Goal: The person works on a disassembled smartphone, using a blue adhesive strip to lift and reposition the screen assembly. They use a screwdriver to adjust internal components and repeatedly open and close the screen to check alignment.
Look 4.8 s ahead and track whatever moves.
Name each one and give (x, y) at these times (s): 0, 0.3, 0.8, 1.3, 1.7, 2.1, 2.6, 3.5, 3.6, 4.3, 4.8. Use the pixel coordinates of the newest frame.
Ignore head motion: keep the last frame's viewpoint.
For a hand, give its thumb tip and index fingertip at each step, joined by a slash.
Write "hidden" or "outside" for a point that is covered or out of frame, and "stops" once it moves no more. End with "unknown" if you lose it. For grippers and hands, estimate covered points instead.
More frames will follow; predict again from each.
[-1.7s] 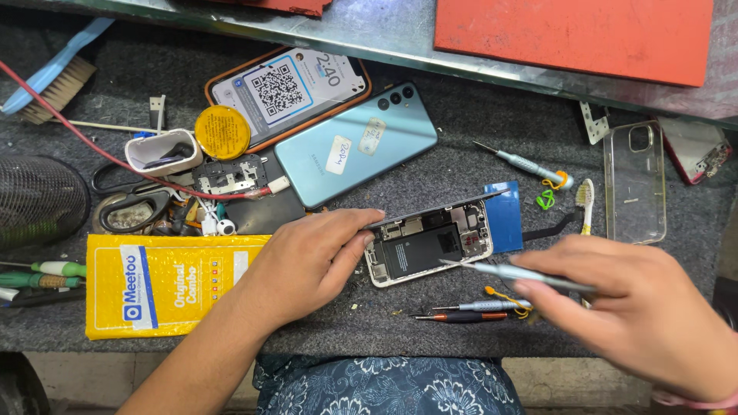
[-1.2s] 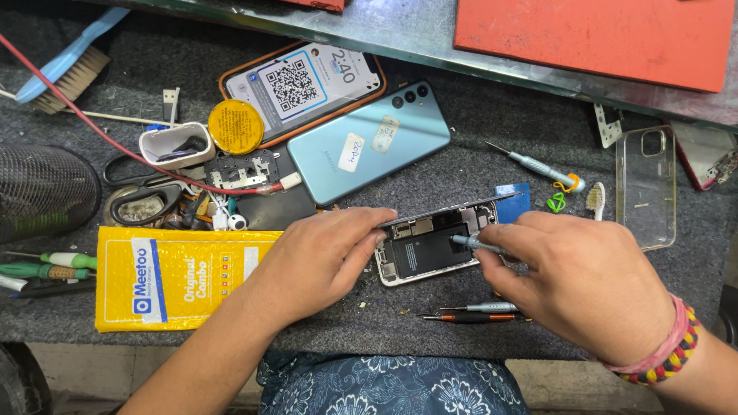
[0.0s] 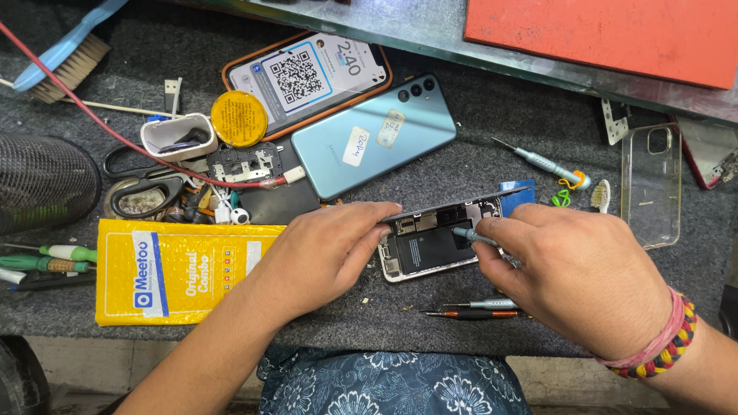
opened white smartphone with hinged screen: (441, 236) (440, 236) (440, 236) (427, 239) (422, 239) (428, 238) (431, 237) (446, 235) stops
light blue precision screwdriver: (475, 236) (475, 236) (466, 232) hidden hidden hidden hidden (561, 248) (602, 242) (679, 217) (651, 229)
right hand: (482, 256)/(488, 236) (483, 256)/(489, 234) (473, 251)/(495, 250) (474, 262)/(474, 257) (469, 254)/(471, 247) (484, 269)/(475, 247) (476, 265)/(477, 246) (572, 267)/(564, 240) (598, 254)/(593, 228) (681, 224)/(679, 198) (664, 241)/(641, 204)

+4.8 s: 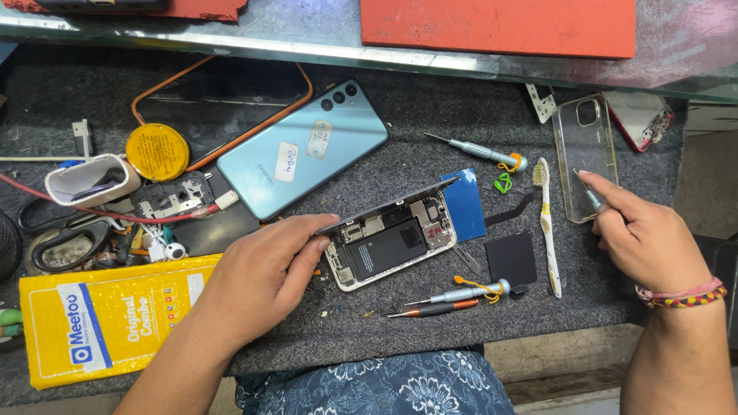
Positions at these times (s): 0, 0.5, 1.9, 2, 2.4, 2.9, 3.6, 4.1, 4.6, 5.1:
opened white smartphone with hinged screen: (390, 239) (389, 238) (357, 247) (355, 247) (352, 249) (336, 257) (347, 252) (346, 252) (354, 249) (380, 242)
light blue precision screwdriver: (596, 201) (601, 207) (376, 240) (373, 239) hidden hidden hidden hidden hidden (478, 247)
right hand: (608, 211)/(584, 177) (611, 217)/(589, 181) (387, 263)/(411, 258) (393, 264)/(403, 258) (397, 267)/(398, 256) (382, 279)/(383, 265) (401, 273)/(386, 244) (396, 273)/(381, 243) (411, 273)/(392, 254) (506, 268)/(491, 237)

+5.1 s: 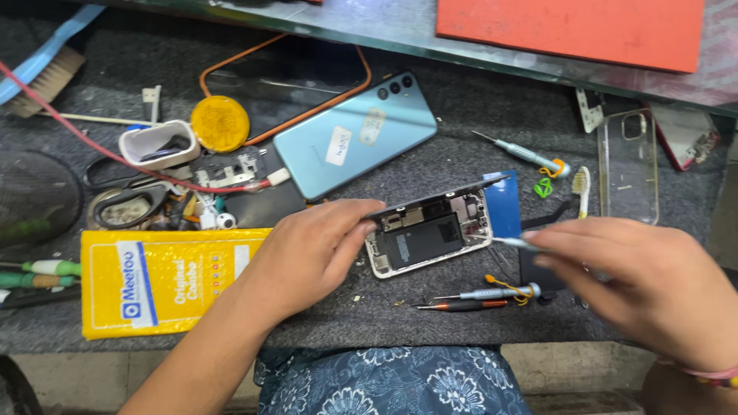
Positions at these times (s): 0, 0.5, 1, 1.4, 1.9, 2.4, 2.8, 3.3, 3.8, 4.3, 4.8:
opened white smartphone with hinged screen: (430, 231) (437, 229) (435, 228) (434, 227) (430, 231) (419, 230) (418, 230) (406, 233) (398, 236) (405, 234) (403, 233)
light blue precision screwdriver: (526, 244) (650, 227) (634, 234) (658, 226) (487, 233) (444, 213) hidden hidden hidden hidden hidden
right hand: (553, 267)/(541, 236) (659, 240)/(647, 208) (643, 246)/(625, 201) (652, 237)/(654, 214) (498, 255)/(500, 235) (462, 238)/(479, 235) (471, 244)/(471, 238) (455, 234)/(460, 229) (452, 240)/(450, 228) (461, 242)/(452, 226) (464, 245)/(454, 227)

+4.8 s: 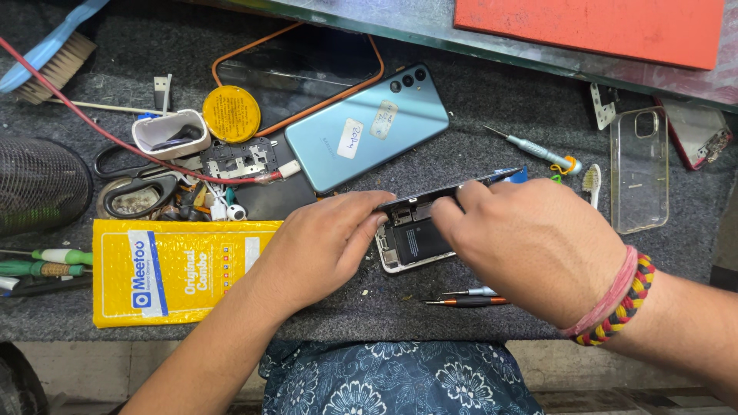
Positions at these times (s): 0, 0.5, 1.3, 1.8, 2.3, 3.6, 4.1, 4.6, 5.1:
opened white smartphone with hinged screen: (416, 228) (418, 228) (434, 225) (432, 226) (425, 228) (426, 226) (424, 226) (423, 227) (439, 225)
light blue precision screwdriver: hidden hidden (460, 210) (456, 209) hidden hidden hidden hidden (500, 229)
right hand: (477, 241)/(468, 223) (484, 245)/(473, 233) (483, 237)/(473, 213) (478, 237)/(480, 223) (474, 239)/(478, 230) (472, 242)/(477, 225) (487, 242)/(465, 220) (473, 246)/(469, 222) (533, 255)/(521, 227)

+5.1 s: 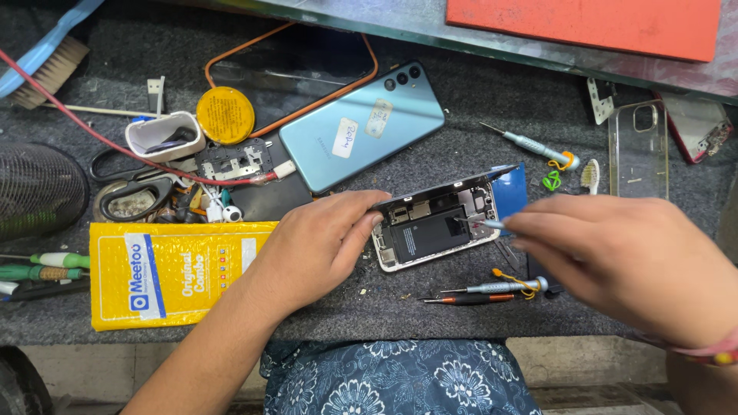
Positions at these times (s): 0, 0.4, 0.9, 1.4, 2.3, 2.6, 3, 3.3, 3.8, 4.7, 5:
opened white smartphone with hinged screen: (436, 224) (441, 222) (442, 223) (441, 223) (437, 224) (410, 227) (405, 226) (404, 227) (408, 227) (418, 220) (417, 221)
light blue precision screwdriver: (498, 226) (677, 223) (640, 227) (633, 240) (487, 274) hidden hidden hidden hidden (433, 235) (437, 235)
right hand: (533, 252)/(520, 224) (681, 234)/(676, 206) (645, 239)/(631, 205) (633, 246)/(627, 202) (485, 267)/(479, 251) (435, 249)/(421, 233) (428, 249)/(432, 241) (427, 251)/(431, 244) (433, 247)/(433, 239) (407, 226)/(434, 224) (412, 231)/(438, 220)

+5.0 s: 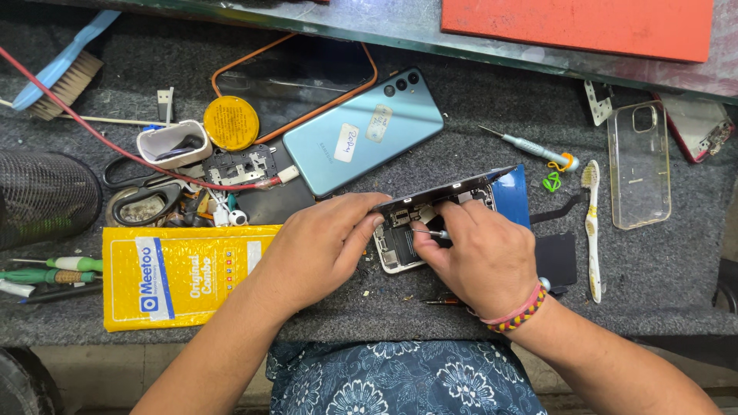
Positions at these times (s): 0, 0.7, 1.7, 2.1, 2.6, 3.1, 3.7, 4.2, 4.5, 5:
opened white smartphone with hinged screen: (420, 219) (440, 223) (446, 220) (447, 215) (449, 210) (451, 204) (452, 206) (443, 212) stops
light blue precision screwdriver: (441, 234) (475, 292) (540, 244) (519, 251) (515, 255) (520, 257) (521, 253) (554, 233) (555, 230) (522, 192)
small metal cover plate: (427, 214) (444, 274) stops
left hand: (375, 222)/(384, 200) (375, 221)/(382, 199) (380, 245)/(392, 218) (380, 245)/(393, 218) (378, 248)/(393, 217) (378, 248)/(391, 216) (379, 247)/(393, 213) (375, 232)/(389, 204) stops
right hand: (415, 230)/(441, 219) (450, 292)/(459, 265) (491, 251)/(529, 198) (472, 256)/(551, 169) (473, 246)/(546, 170) (478, 251)/(549, 176) (478, 249)/(545, 174) (519, 240)/(541, 184) (550, 247)/(543, 206) (532, 214)/(536, 199)

